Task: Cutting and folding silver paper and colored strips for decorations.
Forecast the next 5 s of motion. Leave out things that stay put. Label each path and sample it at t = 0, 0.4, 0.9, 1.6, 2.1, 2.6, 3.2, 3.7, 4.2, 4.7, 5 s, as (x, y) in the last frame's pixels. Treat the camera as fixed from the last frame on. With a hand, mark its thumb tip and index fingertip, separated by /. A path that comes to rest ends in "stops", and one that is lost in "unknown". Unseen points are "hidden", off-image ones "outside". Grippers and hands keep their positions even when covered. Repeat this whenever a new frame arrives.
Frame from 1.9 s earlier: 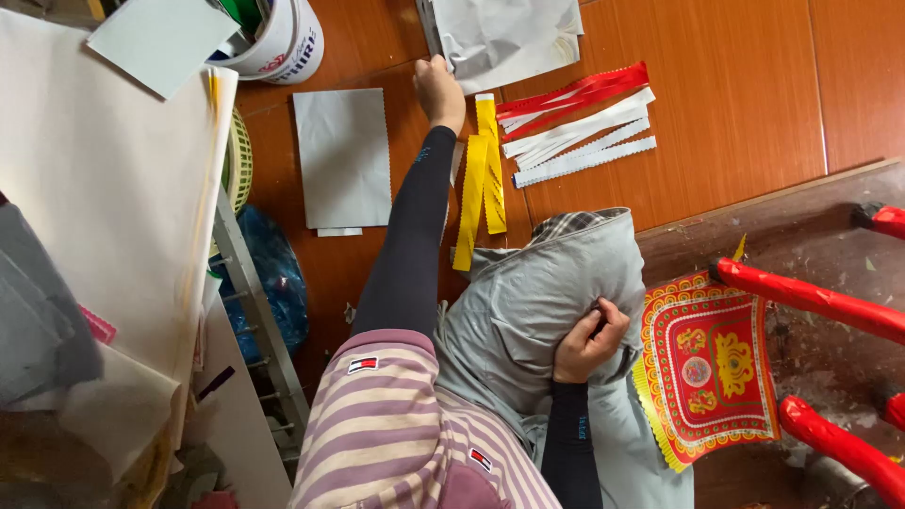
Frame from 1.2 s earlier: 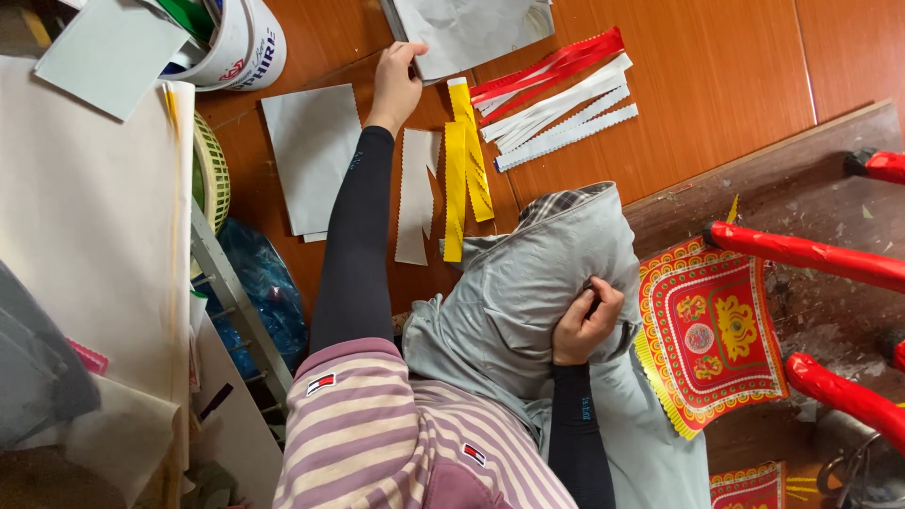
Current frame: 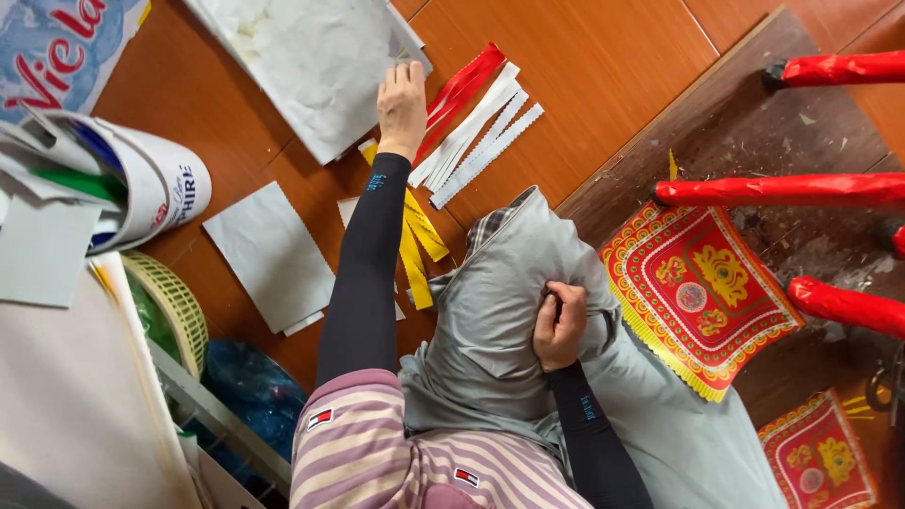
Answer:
silver-grey patterned paper sheets: (300, 49) (300, 49) (300, 49) (315, 26) (301, 22) (456, 249) (588, 432) outside hidden hidden hidden
left hand: (418, 79)/(417, 73) (421, 64)/(425, 51) (434, 70)/(427, 48) (426, 61)/(425, 61) (340, 42)/(315, 22) (494, 251)/(538, 241) (538, 355)/(554, 347) (662, 263)/(686, 243) (756, 507)/(794, 504) outside outside
right hand: (551, 295)/(552, 284) (553, 296)/(553, 286) (554, 294)/(553, 284) (554, 291)/(555, 282) (552, 295)/(553, 286) (542, 298)/(537, 287) (571, 333)/(602, 295) (642, 400)/(691, 375) outside outside outside

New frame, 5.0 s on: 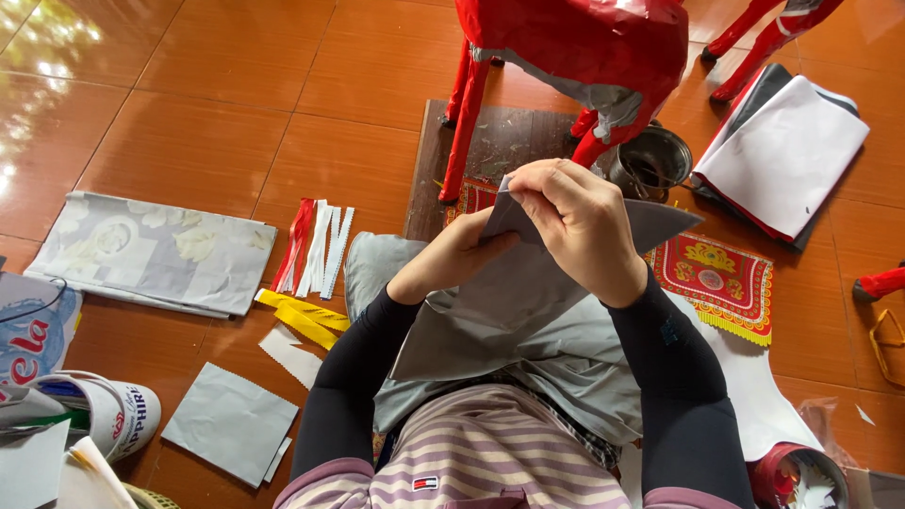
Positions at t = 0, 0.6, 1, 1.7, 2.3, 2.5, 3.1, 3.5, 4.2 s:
silver-grey patterned paper sheets: (506, 290) (504, 221) (462, 198) (496, 215) (497, 224) (499, 243) (486, 236) (435, 219) (387, 257)
left hand: (513, 242)/(527, 225) (454, 210)/(457, 207) (403, 174)/(411, 162) (419, 208)/(427, 185) (435, 221)/(445, 208) (428, 211)/(444, 204) (409, 187)/(417, 182) (358, 257)/(353, 249) (332, 337)/(331, 358)
right hand: (517, 190)/(520, 184) (640, 189)/(668, 150) (535, 245)/(531, 234) (562, 204)/(562, 194) (578, 208)/(570, 187) (555, 231)/(559, 189) (564, 185)/(563, 194) (512, 254)/(524, 259) (451, 324)/(453, 331)

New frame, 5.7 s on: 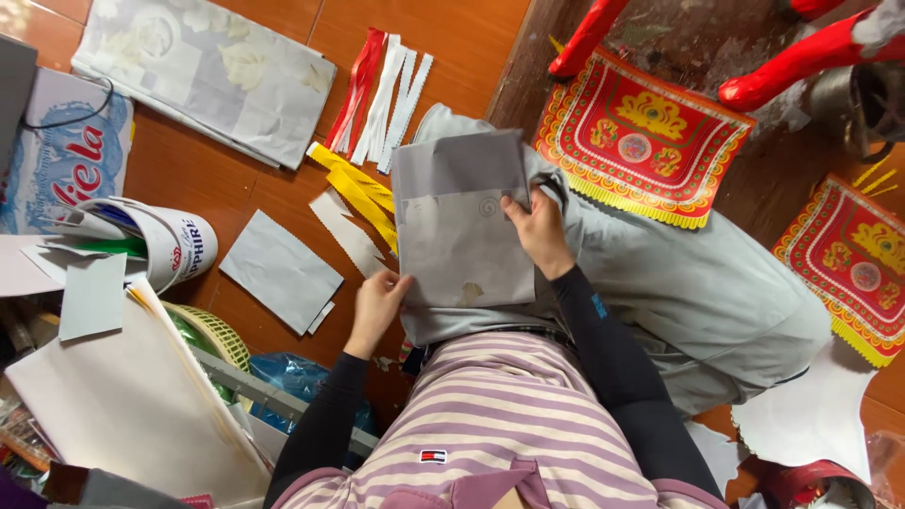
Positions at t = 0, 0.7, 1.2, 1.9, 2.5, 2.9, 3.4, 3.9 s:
silver-grey patterned paper sheets: (462, 221) (558, 282) (559, 305) (569, 307) (580, 299) (579, 301) (582, 302) (589, 300)
left hand: (409, 278)/(403, 286) (551, 252)/(577, 236) (569, 263)/(574, 254) (570, 275)/(582, 263) (573, 273)/(590, 263) (570, 269)/(588, 257) (566, 274)/(593, 243) (568, 273)/(598, 246)
right hand: (501, 199)/(507, 199) (610, 284)/(616, 252) (616, 293)/(608, 288) (610, 271)/(630, 268) (624, 257)/(640, 258) (621, 272)/(637, 268) (627, 264)/(641, 262) (627, 270)/(644, 274)

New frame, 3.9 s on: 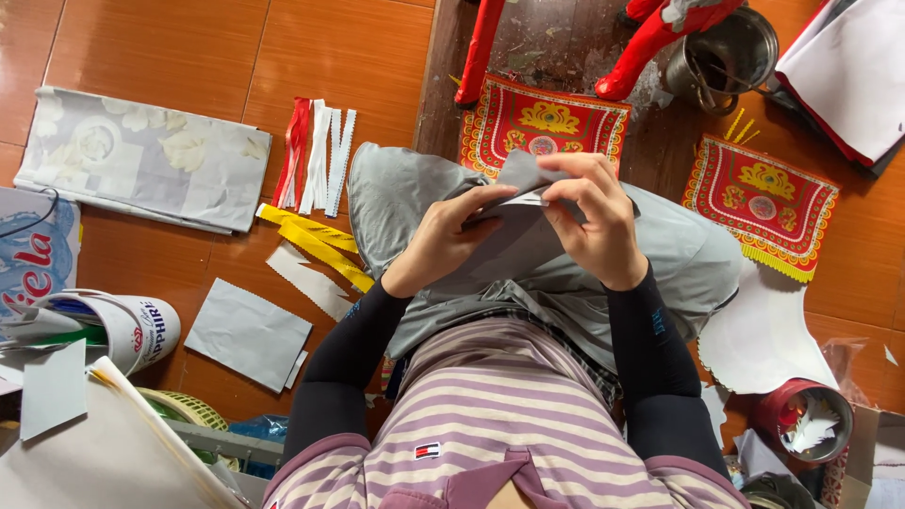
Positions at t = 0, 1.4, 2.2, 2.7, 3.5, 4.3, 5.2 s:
silver-grey patterned paper sheets: (520, 238) (517, 242) (518, 249) (523, 248) (531, 246) (545, 243) (485, 226)
left hand: (499, 224)/(512, 189) (499, 230)/(513, 200) (514, 228)/(522, 213) (510, 216)/(514, 205) (513, 208)/(506, 159) (536, 227)/(526, 178) (434, 245)/(443, 240)
right hand: (541, 200)/(551, 194) (545, 213)/(542, 203) (537, 218)/(537, 212) (538, 213)/(548, 208) (537, 197)/(547, 176) (533, 186)/(546, 181) (432, 182)/(431, 145)

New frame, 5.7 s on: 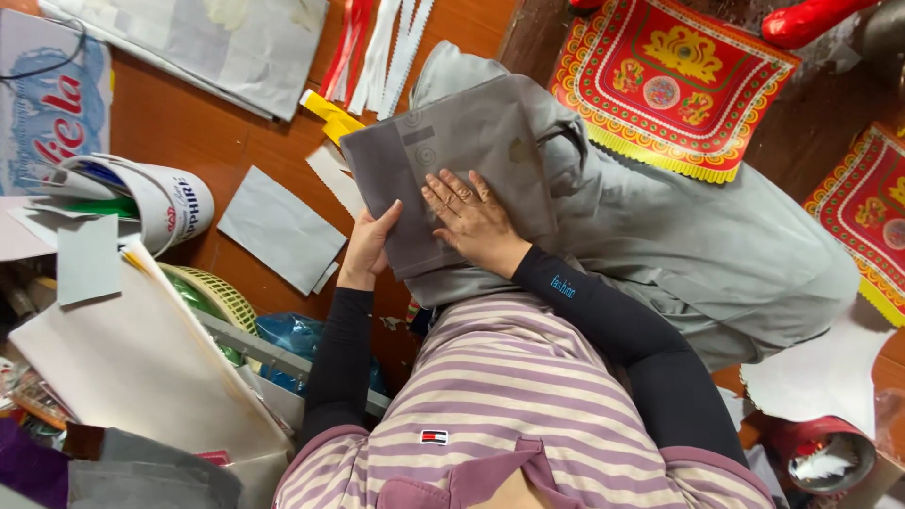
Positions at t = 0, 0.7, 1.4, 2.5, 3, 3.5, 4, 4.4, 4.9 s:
silver-grey patterned paper sheets: (447, 170) (405, 195) (414, 187) (698, 66) (678, 92) (704, 89) (771, 72) (727, 98) (686, 128)
left hand: (396, 203)/(403, 193) (357, 227)/(358, 217) (345, 204)/(344, 189) (616, 75)/(635, 2) (625, 78)/(637, 68) (611, 88)/(618, 79) (620, 80)/(645, 54) (617, 85)/(632, 80) (600, 78)/(609, 86)
right hand: (436, 233)/(425, 189) (426, 163)/(448, 103) (512, 137)/(503, 108) (740, 129)/(766, 102) (727, 114)/(728, 97) (759, 121)/(764, 111) (772, 154)/(787, 141) (733, 165)/(747, 145) (842, 194)/(784, 155)

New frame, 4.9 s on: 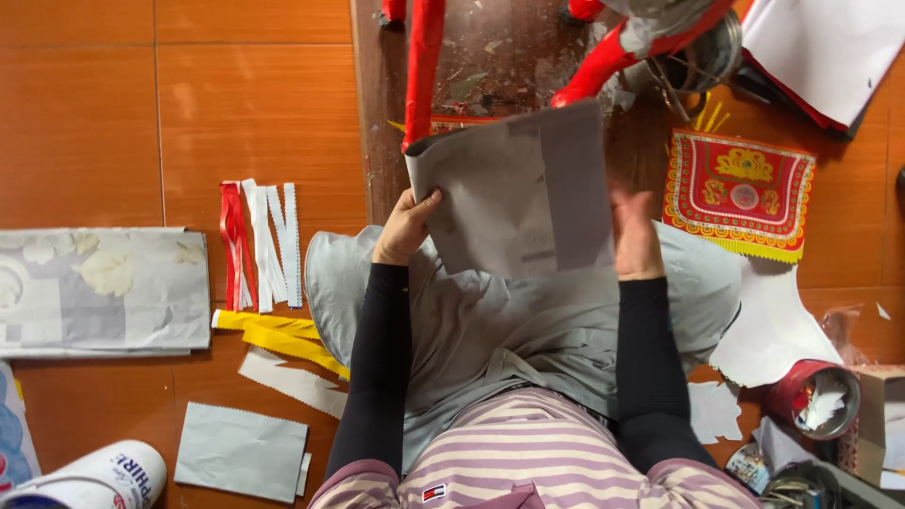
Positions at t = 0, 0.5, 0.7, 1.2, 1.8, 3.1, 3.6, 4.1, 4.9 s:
silver-grey patterned paper sheets: (518, 195) (519, 198) (524, 197) (517, 230) (564, 274) (563, 263) (518, 221) (490, 190) (501, 205)
left hand: (436, 192)/(446, 192) (421, 180)/(437, 165) (426, 180)/(444, 165) (490, 232)/(510, 210) (526, 276)/(544, 257) (466, 268)/(473, 251) (418, 213)/(425, 208) (419, 187)/(427, 189) (423, 190)/(430, 195)
right hand: (646, 193)/(597, 176) (581, 209)/(582, 206) (584, 210)/(590, 215) (560, 244)/(579, 216) (583, 295)/(599, 251) (629, 285)/(644, 256) (598, 224)/(594, 196) (544, 191)/(565, 205) (545, 222)/(539, 216)

